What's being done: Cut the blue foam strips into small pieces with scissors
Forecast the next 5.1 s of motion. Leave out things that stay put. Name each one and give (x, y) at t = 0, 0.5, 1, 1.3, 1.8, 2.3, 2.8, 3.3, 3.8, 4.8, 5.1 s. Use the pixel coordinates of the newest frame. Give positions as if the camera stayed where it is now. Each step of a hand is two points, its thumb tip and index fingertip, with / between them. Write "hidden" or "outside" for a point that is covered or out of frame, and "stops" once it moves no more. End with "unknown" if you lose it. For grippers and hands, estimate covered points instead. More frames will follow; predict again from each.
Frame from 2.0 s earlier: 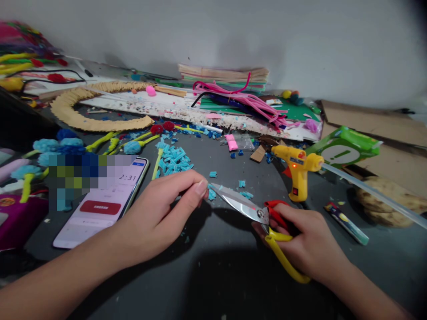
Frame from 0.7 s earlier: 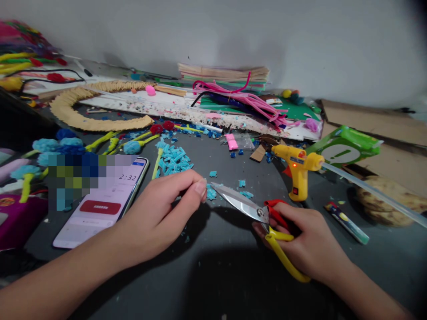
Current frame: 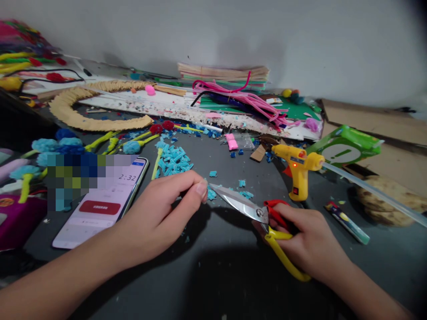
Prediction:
left hand: (203, 191)/(197, 207) (199, 187)/(187, 209) (201, 188)/(186, 210) stops

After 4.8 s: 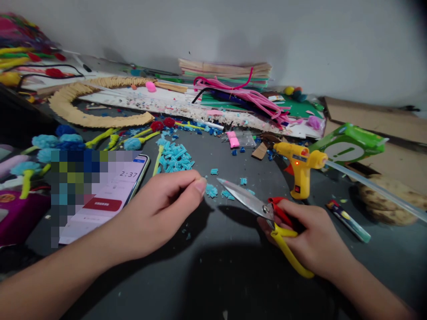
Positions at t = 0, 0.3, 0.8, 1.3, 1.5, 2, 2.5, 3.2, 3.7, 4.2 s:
scissors with red and yellow handles: (268, 212) (266, 215) (266, 215) (265, 216) (264, 215) (271, 208) stops
left hand: (205, 185)/(186, 210) (203, 185)/(186, 210) (205, 184)/(184, 209) (206, 184)/(185, 211) (206, 183)/(186, 211) (203, 177)/(184, 203) (207, 180)/(197, 190) (180, 172)/(177, 174) (200, 190)/(205, 185) (202, 188)/(201, 188)
right hand: (273, 227)/(290, 231) (275, 231)/(289, 232) (275, 231)/(289, 233) (274, 230)/(288, 234) (273, 228)/(289, 233) (265, 221)/(284, 227) stops

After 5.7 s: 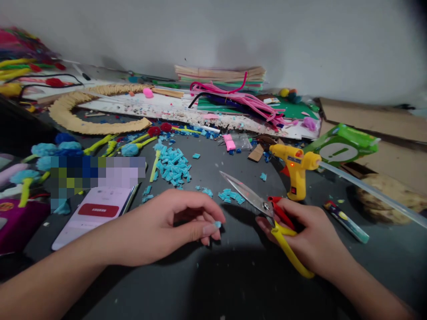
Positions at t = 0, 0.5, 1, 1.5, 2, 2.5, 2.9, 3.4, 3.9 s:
small blue foam piece: (218, 225) (210, 199) (207, 186) stops
left hand: (218, 225)/(223, 228) (212, 204)/(198, 224) (206, 193)/(206, 199) (205, 196)/(205, 198) (202, 193)/(200, 198) (203, 192)/(202, 196) stops
right hand: (260, 224)/(279, 229) (260, 224)/(283, 229) (260, 227)/(281, 230) (260, 229)/(281, 233) (265, 228)/(281, 232) (260, 228)/(282, 234) (269, 229)/(284, 234) (260, 227)/(281, 234) (267, 228)/(282, 234)

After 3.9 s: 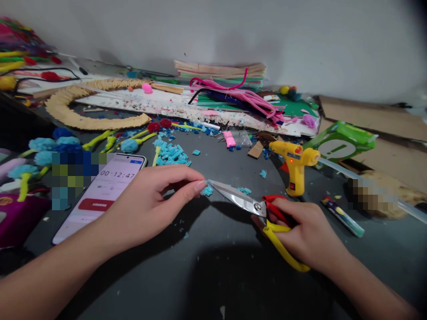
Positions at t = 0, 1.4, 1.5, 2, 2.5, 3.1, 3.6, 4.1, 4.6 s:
left hand: (205, 187)/(205, 191) (201, 187)/(193, 202) (201, 187)/(193, 202) (202, 188)/(194, 202) (201, 185)/(190, 202) (202, 186)/(192, 204) (201, 181)/(192, 202) (202, 183)/(196, 203) (203, 184)/(198, 199)

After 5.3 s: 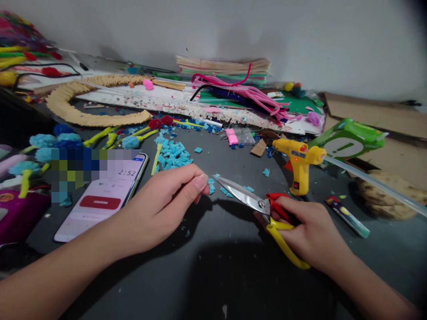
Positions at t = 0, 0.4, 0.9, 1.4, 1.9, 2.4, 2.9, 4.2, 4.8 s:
left hand: (206, 183)/(202, 199) (204, 184)/(199, 196) (206, 186)/(201, 197) (203, 187)/(203, 190) (201, 189)/(203, 192) (199, 189)/(202, 191) (198, 188)/(202, 190) stops
right hand: (277, 225)/(285, 226) (274, 228)/(287, 227) (273, 226)/(287, 227) (270, 226)/(288, 227) (275, 227)/(288, 227) (269, 222)/(291, 226) (277, 226)/(288, 227) (279, 227)/(288, 226) (274, 223)/(283, 226)

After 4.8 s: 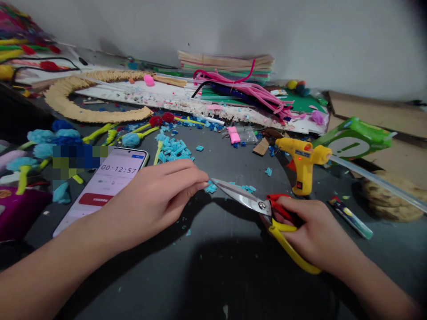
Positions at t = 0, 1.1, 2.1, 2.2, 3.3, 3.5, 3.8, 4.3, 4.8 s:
scissors with red and yellow handles: (266, 208) (269, 207) (267, 208) (269, 208) (268, 210) (268, 210) (268, 210) (271, 205) (279, 196)
left hand: (197, 188)/(205, 189) (200, 182)/(194, 198) (203, 188)/(195, 201) (204, 188)/(194, 202) (208, 180)/(194, 204) (208, 179)/(196, 204) (208, 179)/(194, 205) (203, 175)/(187, 199) (180, 171)/(169, 176)
right hand: (276, 223)/(285, 227) (277, 225)/(293, 227) (275, 222)/(289, 227) (273, 221)/(290, 227) (281, 227)/(291, 228) (278, 226)/(291, 228) (275, 223)/(287, 227) (276, 222)/(288, 225) (279, 211)/(288, 209)

